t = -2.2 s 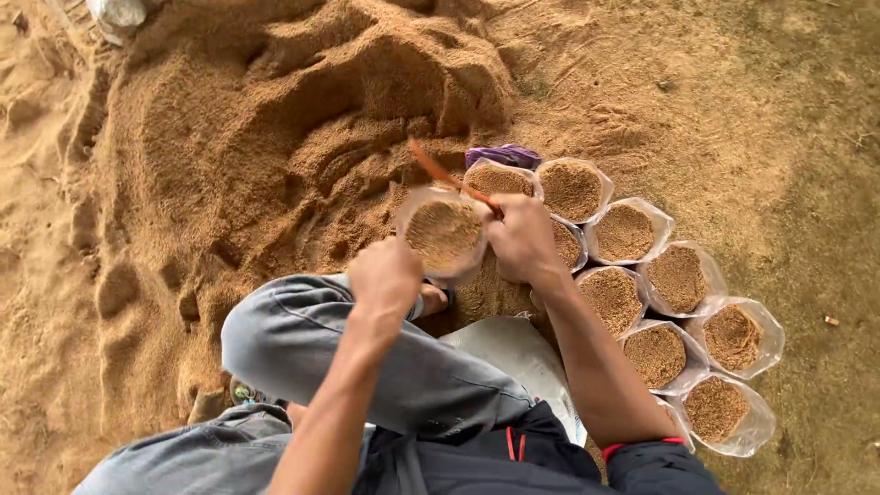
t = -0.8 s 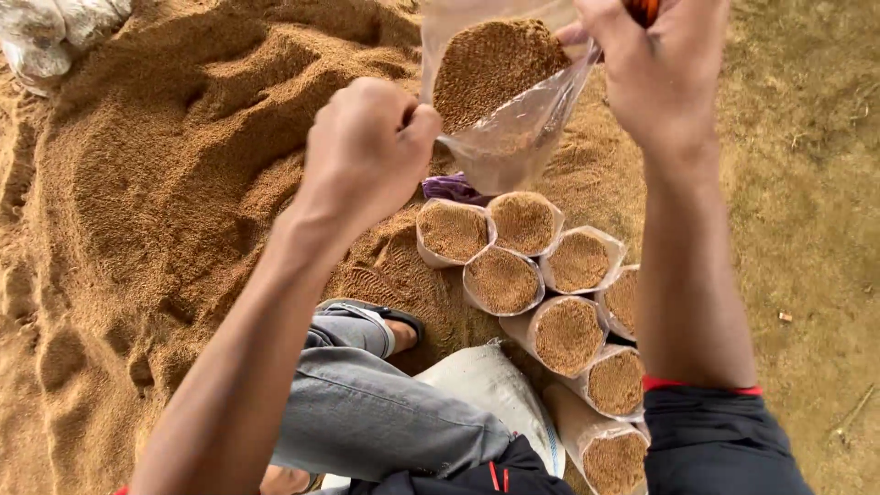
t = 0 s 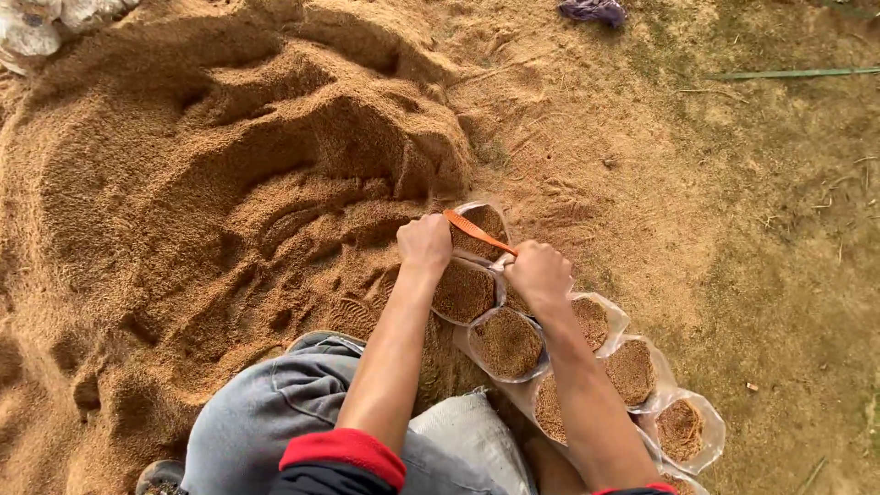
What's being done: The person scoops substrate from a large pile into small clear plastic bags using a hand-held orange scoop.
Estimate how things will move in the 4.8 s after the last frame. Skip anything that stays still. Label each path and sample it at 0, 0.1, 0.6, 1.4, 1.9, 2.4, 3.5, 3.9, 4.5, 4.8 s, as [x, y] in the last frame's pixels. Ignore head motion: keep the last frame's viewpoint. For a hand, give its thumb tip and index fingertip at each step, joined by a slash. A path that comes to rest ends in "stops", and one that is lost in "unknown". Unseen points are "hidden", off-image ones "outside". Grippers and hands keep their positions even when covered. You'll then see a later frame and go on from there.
orange plastic scoop: [478, 234] [478, 233] [482, 219] [488, 227] [482, 233] [494, 223] outside outside outside outside
left hand: [438, 233]/[439, 238] [444, 243]/[439, 241] [454, 247]/[454, 236] [463, 241]/[465, 231] [458, 248]/[458, 241] [479, 237]/[454, 222] outside outside outside outside
right hand: [515, 260]/[516, 272] [511, 261]/[517, 272] [524, 238]/[520, 248] [516, 253]/[513, 264] [506, 255]/[514, 259] [505, 241]/[526, 246] outside outside outside outside

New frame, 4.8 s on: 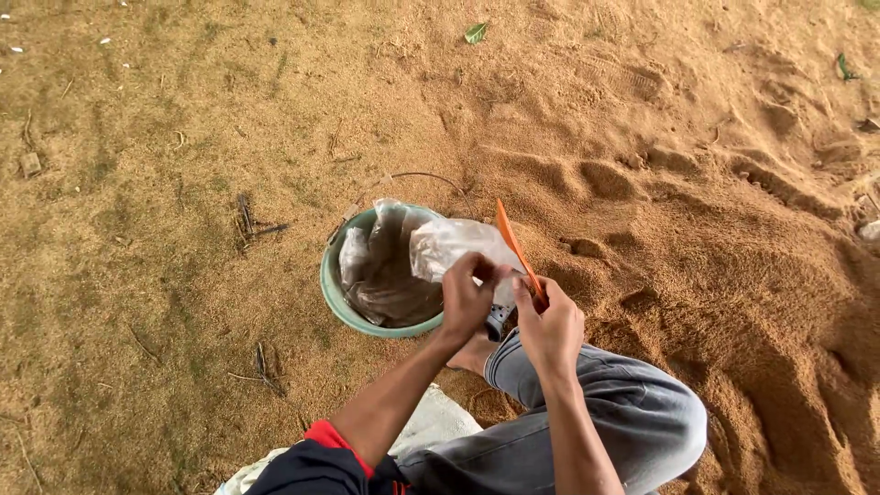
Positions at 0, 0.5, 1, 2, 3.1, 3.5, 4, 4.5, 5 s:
orange plastic scoop: [517, 247] [586, 243] [637, 250] outside [747, 484] [657, 394] [784, 378] [847, 419] [707, 419]
clear plastic bag: [461, 256] [500, 281] [613, 294] outside [827, 361] [765, 335] [750, 342] [826, 340] [788, 333]
left hand: [508, 266]/[497, 275] [542, 284]/[525, 297] [548, 277]/[547, 281] [855, 439]/outside [704, 303]/[744, 314] [678, 284]/[701, 296] [675, 313]/[688, 318] [720, 336]/[735, 309] [686, 317]/[711, 301]
right hand: [518, 278]/[526, 285] [556, 278]/[593, 275] [611, 291]/[621, 299] outside [714, 490]/[719, 488] [662, 421]/[656, 419] [812, 407]/[795, 421] [816, 449]/[831, 441] [697, 435]/[694, 432]

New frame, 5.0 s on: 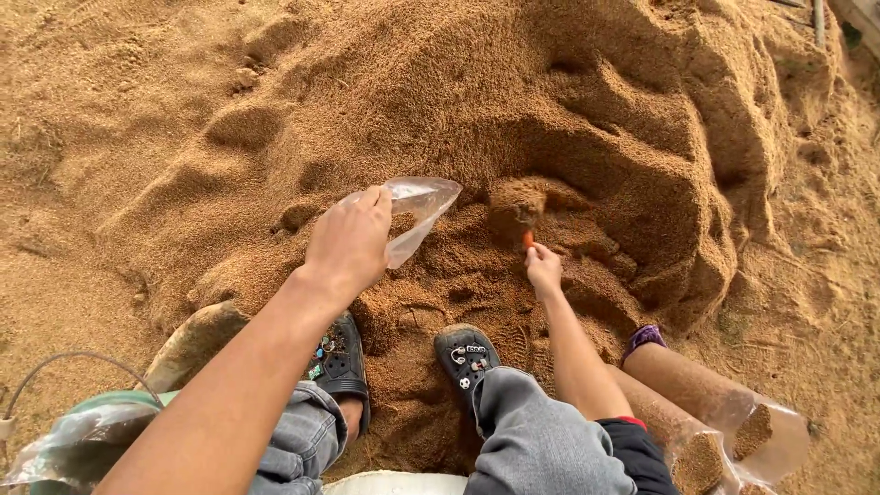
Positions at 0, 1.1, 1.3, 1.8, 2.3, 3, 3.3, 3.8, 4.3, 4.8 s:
orange plastic scoop: [525, 227] [518, 158] [561, 211] [453, 237] [498, 183] [565, 257] [444, 263] [499, 215] [481, 213] [591, 208]
clear plastic bag: [414, 216] [401, 195] [400, 198] [400, 196] [423, 216] [405, 196] [402, 192] [430, 219] [441, 214] [434, 207]
left hand: [375, 246]/[381, 201] [369, 225]/[378, 170] [396, 219]/[377, 180] [364, 226]/[378, 172] [387, 232]/[406, 182] [378, 230]/[380, 170] [381, 241]/[380, 171] [386, 229]/[413, 176] [403, 229]/[428, 168] [397, 240]/[401, 210]
right hand: [529, 249]/[528, 245] [537, 209]/[535, 187] [558, 252]/[556, 241] [474, 252]/[472, 261] [537, 187]/[548, 207] [562, 293]/[558, 286] [463, 285]/[458, 287] [517, 226]/[525, 243] [510, 230]/[513, 226] [589, 250]/[589, 230]

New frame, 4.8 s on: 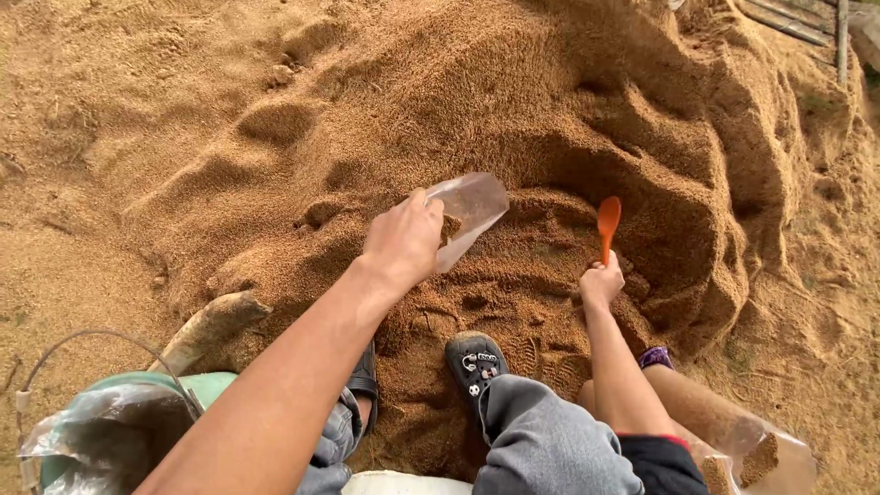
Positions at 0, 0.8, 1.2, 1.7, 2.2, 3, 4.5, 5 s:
orange plastic scoop: [608, 227] [541, 190] [503, 211] [648, 271] [550, 238] [543, 202] [577, 239] [561, 205]
left hand: [424, 245]/[429, 216] [427, 228]/[443, 191] [434, 236]/[449, 187] [428, 243]/[429, 208] [417, 241]/[422, 216] [425, 237]/[439, 206] stops
right hand: [603, 268]/[604, 248] [571, 211]/[569, 221] [540, 226]/[539, 228] [625, 307]/[639, 290] [556, 286]/[554, 271] [585, 222]/[578, 236] [574, 276]/[571, 267] [594, 232]/[580, 242]

